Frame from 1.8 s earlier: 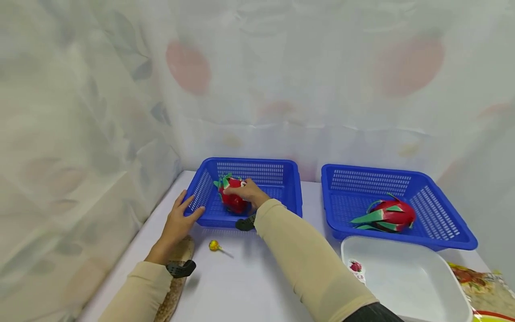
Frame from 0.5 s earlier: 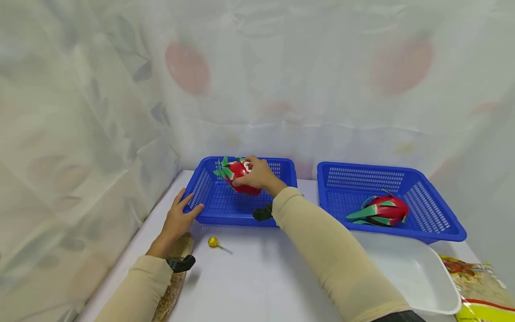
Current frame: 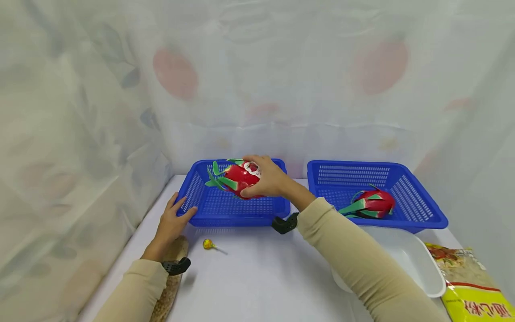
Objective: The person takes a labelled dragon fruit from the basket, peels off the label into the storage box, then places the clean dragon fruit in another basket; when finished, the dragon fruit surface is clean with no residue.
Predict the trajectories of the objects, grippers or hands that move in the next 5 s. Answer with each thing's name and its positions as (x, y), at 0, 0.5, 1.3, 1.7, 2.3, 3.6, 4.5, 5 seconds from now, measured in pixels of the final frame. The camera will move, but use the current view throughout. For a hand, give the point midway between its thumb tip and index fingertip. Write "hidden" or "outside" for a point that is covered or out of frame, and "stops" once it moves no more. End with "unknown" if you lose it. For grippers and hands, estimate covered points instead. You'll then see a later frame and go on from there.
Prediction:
red dragon fruit with green leaves: (241, 179) (255, 224) (266, 269) (267, 271) (267, 270) (274, 268) stops
white sticker label with dragon fruit picture: (252, 169) (270, 214) (281, 260) (282, 263) (280, 261) (280, 259) (282, 264) (289, 261)
right hand: (235, 177) (253, 223) (267, 270) (268, 272) (268, 271) (273, 269) (269, 257) (280, 253)

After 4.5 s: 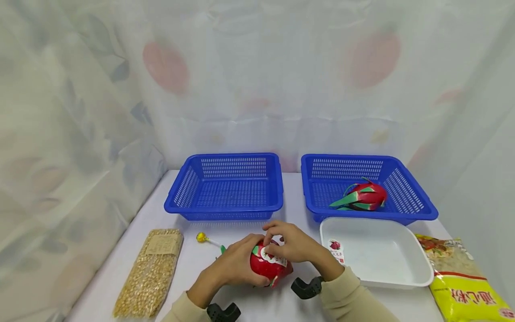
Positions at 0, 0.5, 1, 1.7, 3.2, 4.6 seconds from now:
white sticker label with dragon fruit picture: (274, 257) (280, 254) (316, 217) (358, 239) (360, 248) (360, 250)
right hand: (260, 250) (271, 246) (316, 209) (355, 234) (353, 251) (403, 199)

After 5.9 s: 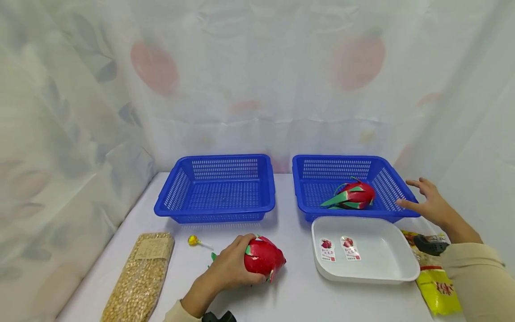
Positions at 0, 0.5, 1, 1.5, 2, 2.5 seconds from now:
red dragon fruit with green leaves: (260, 258) (260, 259) (283, 221) (326, 180) (341, 185) (345, 194)
left hand: (255, 259) (255, 262) (280, 225) (320, 181) (335, 186) (334, 192)
right hand: (399, 193) (395, 204) stops

